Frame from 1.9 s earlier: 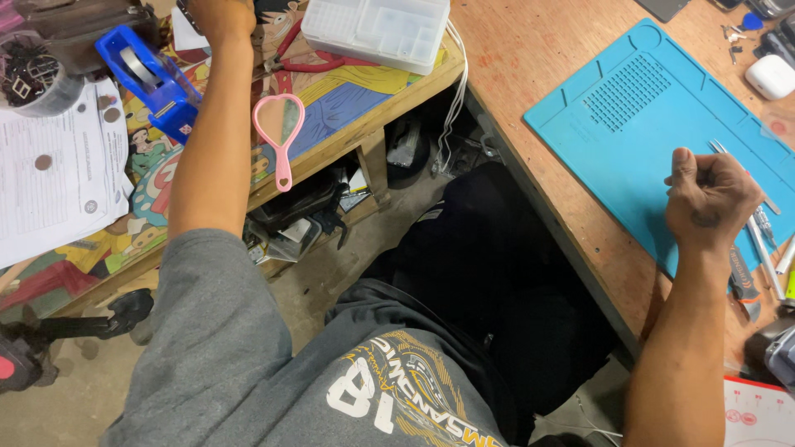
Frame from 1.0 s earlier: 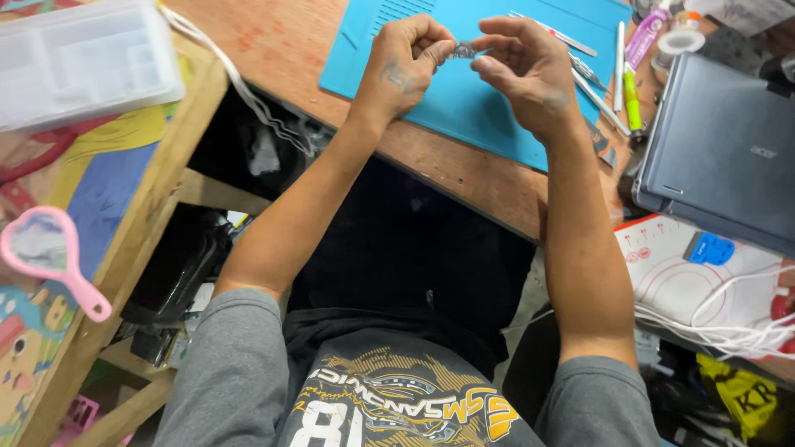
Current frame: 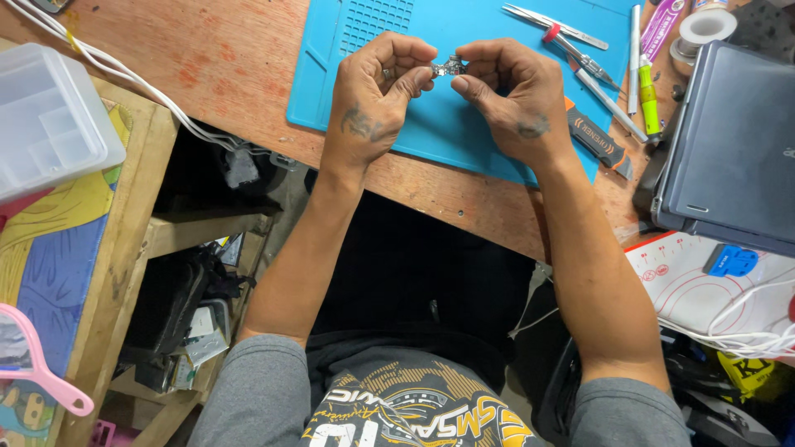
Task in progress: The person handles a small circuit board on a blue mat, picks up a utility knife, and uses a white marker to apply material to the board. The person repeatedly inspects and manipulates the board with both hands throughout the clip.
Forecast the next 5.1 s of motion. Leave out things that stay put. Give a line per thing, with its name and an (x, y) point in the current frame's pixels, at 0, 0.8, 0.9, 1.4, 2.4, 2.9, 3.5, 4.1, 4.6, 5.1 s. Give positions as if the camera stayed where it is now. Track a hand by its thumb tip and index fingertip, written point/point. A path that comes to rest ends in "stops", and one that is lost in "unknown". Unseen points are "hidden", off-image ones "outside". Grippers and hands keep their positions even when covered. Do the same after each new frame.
small circuit board: (447, 68) (451, 68) (451, 69) (450, 71) (450, 71) (452, 71) (450, 70) (451, 75) (453, 94) (444, 71)
left hand: (434, 69)/(435, 58) (435, 68)/(436, 63) (435, 69)/(436, 64) (436, 66)/(433, 70) (436, 70)/(435, 63) (435, 71)/(434, 64) (440, 77)/(435, 67) (440, 79)/(438, 71) (457, 85)/(443, 86) (434, 61)/(434, 44)
right hand: (452, 81)/(460, 56) (456, 86)/(464, 55) (455, 87)/(463, 56) (460, 78)/(462, 76) (467, 70)/(455, 65) (454, 88)/(456, 69) (457, 87)/(457, 63) (457, 88)/(454, 67) (458, 87)/(457, 73) (444, 98)/(454, 76)

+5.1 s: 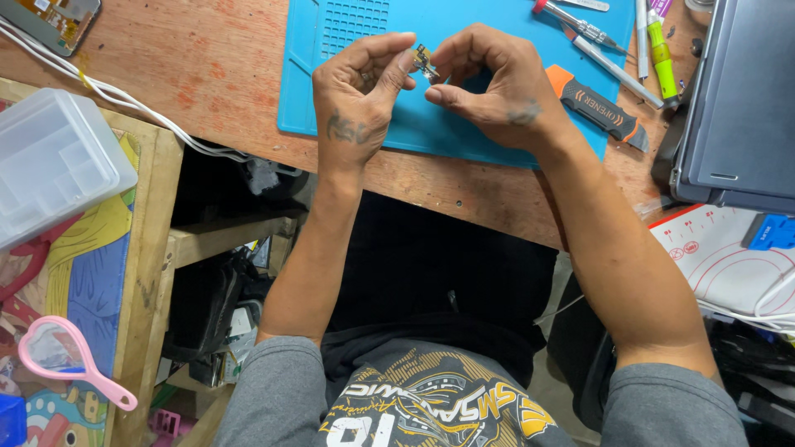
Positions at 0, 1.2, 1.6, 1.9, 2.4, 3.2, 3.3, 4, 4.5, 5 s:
small circuit board: (426, 63) (426, 65) (429, 70) (434, 71) (433, 73) (434, 76) stops
left hand: (414, 55)/(413, 37) (416, 68)/(414, 53) (413, 70)/(417, 69) (423, 69)/(423, 76) (425, 70)/(423, 81) (427, 72)/(422, 81) (426, 73)/(422, 83) (423, 72)/(419, 70) (426, 75)/(424, 74) (426, 76)/(424, 77)
right hand: (429, 91)/(438, 67) (434, 76)/(436, 61) stops

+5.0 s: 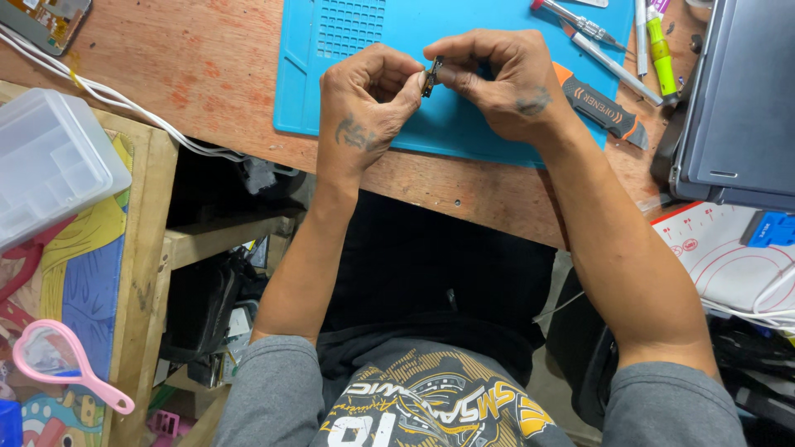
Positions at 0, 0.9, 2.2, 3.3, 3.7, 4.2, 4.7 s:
left hand: (425, 73)/(423, 74) (421, 69)/(421, 68) (422, 72)/(422, 74) (425, 72)/(422, 72) (424, 62)/(421, 71) (398, 56)/(413, 54) (392, 56)/(403, 51)

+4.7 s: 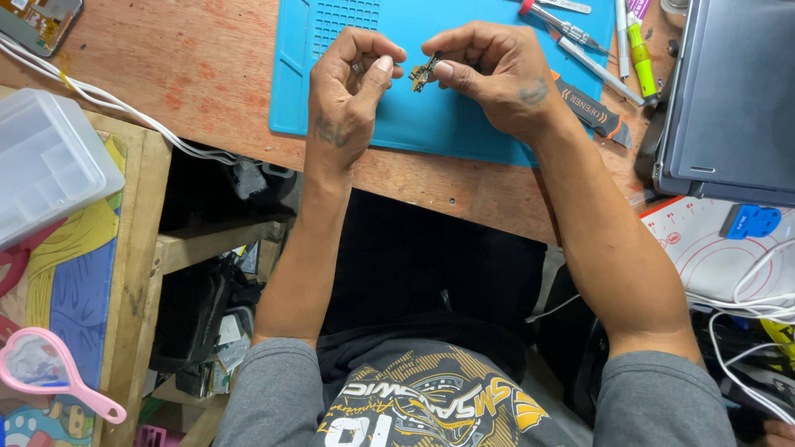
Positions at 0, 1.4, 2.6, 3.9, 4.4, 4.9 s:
small circuit board: (424, 75) (424, 72) (416, 60) stops
left hand: (385, 59)/(396, 54) (393, 54)/(398, 58) (394, 50)/(395, 59) (393, 74)/(375, 74) (396, 74)/(372, 65) (399, 65)/(391, 51)

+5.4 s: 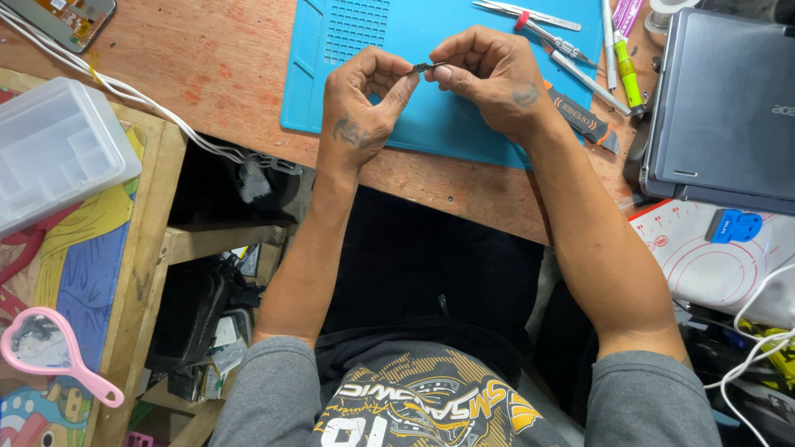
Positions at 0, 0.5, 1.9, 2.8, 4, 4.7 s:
small circuit board: (425, 67) (422, 68) (419, 65) (459, 57) (456, 73) (449, 71)
left hand: (419, 76)/(413, 77) (419, 77)/(411, 85) (418, 74)/(412, 78) (458, 37)/(432, 67) (450, 78)/(444, 70) (443, 73)/(437, 67)
right hand: (436, 74)/(436, 58) (438, 74)/(437, 65) (431, 82)/(432, 67) (463, 65)/(462, 52) (460, 84)/(466, 73) (458, 86)/(464, 73)

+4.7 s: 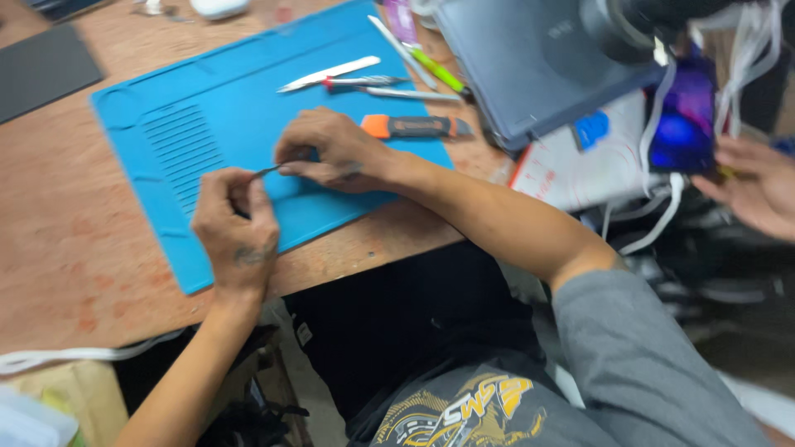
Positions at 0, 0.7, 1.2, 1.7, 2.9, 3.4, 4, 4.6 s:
small circuit board: (265, 171) (260, 181) (262, 176) (271, 180) (256, 178) (259, 183) (257, 185) (256, 189)
left hand: (260, 177)/(251, 177) (259, 190)/(245, 174) (255, 189)/(248, 190) (275, 201)/(252, 181) (254, 193)/(239, 184) (239, 185)/(247, 200) (254, 194)/(246, 192) (260, 194)/(251, 194)
right hand: (283, 176)/(280, 163) (280, 185)/(278, 171) (277, 169)/(289, 172) (286, 156)/(295, 174) (280, 174)/(276, 160) (279, 182)/(272, 168) (281, 183)/(274, 172) (280, 186)/(277, 175)

